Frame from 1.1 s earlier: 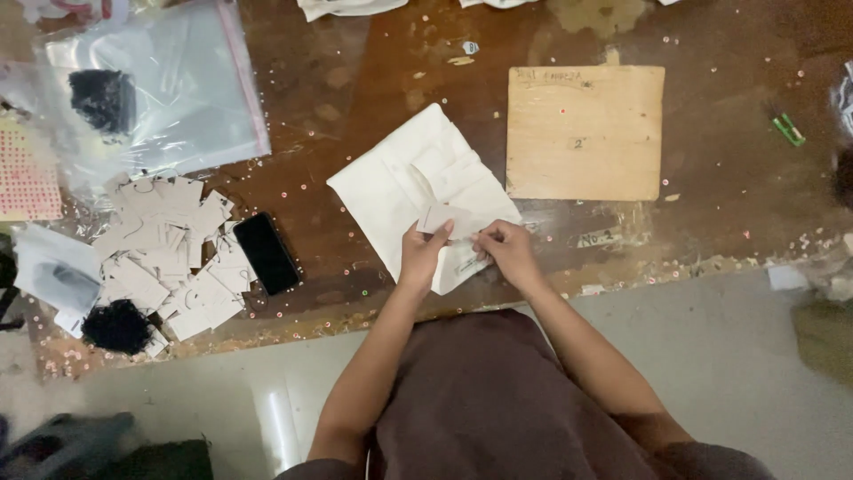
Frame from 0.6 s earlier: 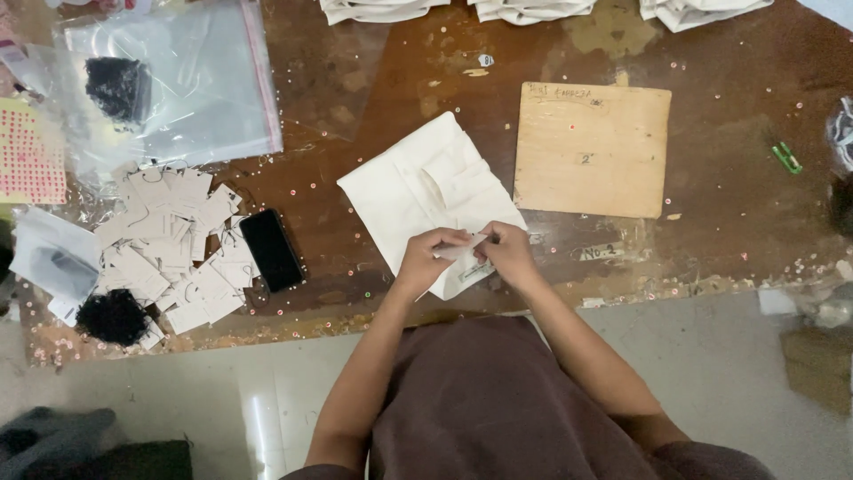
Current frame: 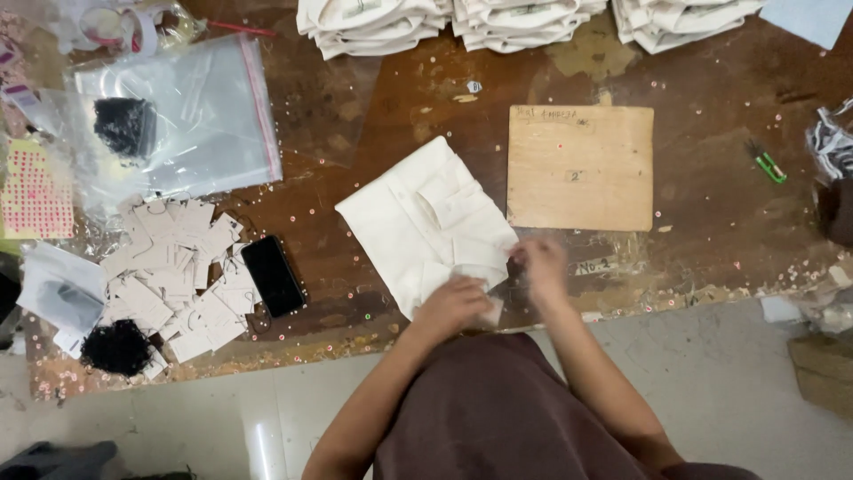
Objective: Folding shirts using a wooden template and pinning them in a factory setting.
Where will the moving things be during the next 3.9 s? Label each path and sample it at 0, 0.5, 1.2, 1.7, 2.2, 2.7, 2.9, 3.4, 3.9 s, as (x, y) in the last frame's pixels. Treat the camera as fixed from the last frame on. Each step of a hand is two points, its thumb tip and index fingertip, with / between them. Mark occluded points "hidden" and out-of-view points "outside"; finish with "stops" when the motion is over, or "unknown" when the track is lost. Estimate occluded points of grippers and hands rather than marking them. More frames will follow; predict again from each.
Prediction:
paper hang tag with black string: (489, 312) (546, 330) (503, 325) (473, 322) hidden hidden hidden hidden (479, 322)
left hand: (488, 310)/(486, 301) (474, 284)/(470, 287) (465, 282)/(465, 285) (471, 290)/(471, 280) (467, 283)/(470, 277) (438, 251)/(442, 253) (451, 266)/(446, 246) (471, 297)/(480, 273) (473, 293)/(481, 274)
right hand: (524, 241)/(518, 245) (477, 295)/(475, 296) (481, 296)/(477, 299) (481, 285)/(475, 290) (468, 288)/(471, 293) (483, 310)/(479, 302) (496, 296)/(493, 287) (486, 296)/(487, 298) (476, 293)/(470, 291)

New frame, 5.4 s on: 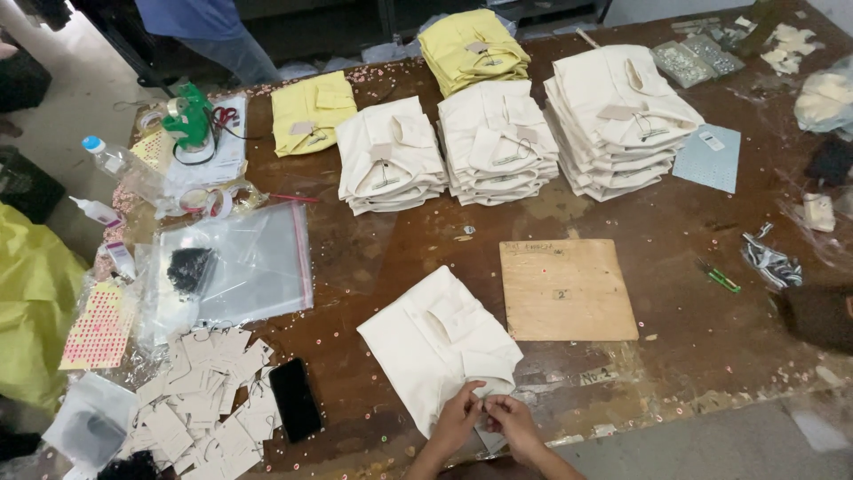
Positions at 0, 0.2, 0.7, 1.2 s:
paper hang tag with black string: (492, 439) (492, 437) (487, 426) (476, 425)
left hand: (479, 402)/(485, 383) (479, 400)/(487, 383) (471, 397)/(471, 389) (425, 395)/(392, 385)
right hand: (487, 403)/(484, 403) (487, 404)/(482, 404) (491, 428)/(503, 408) (482, 436)/(487, 421)

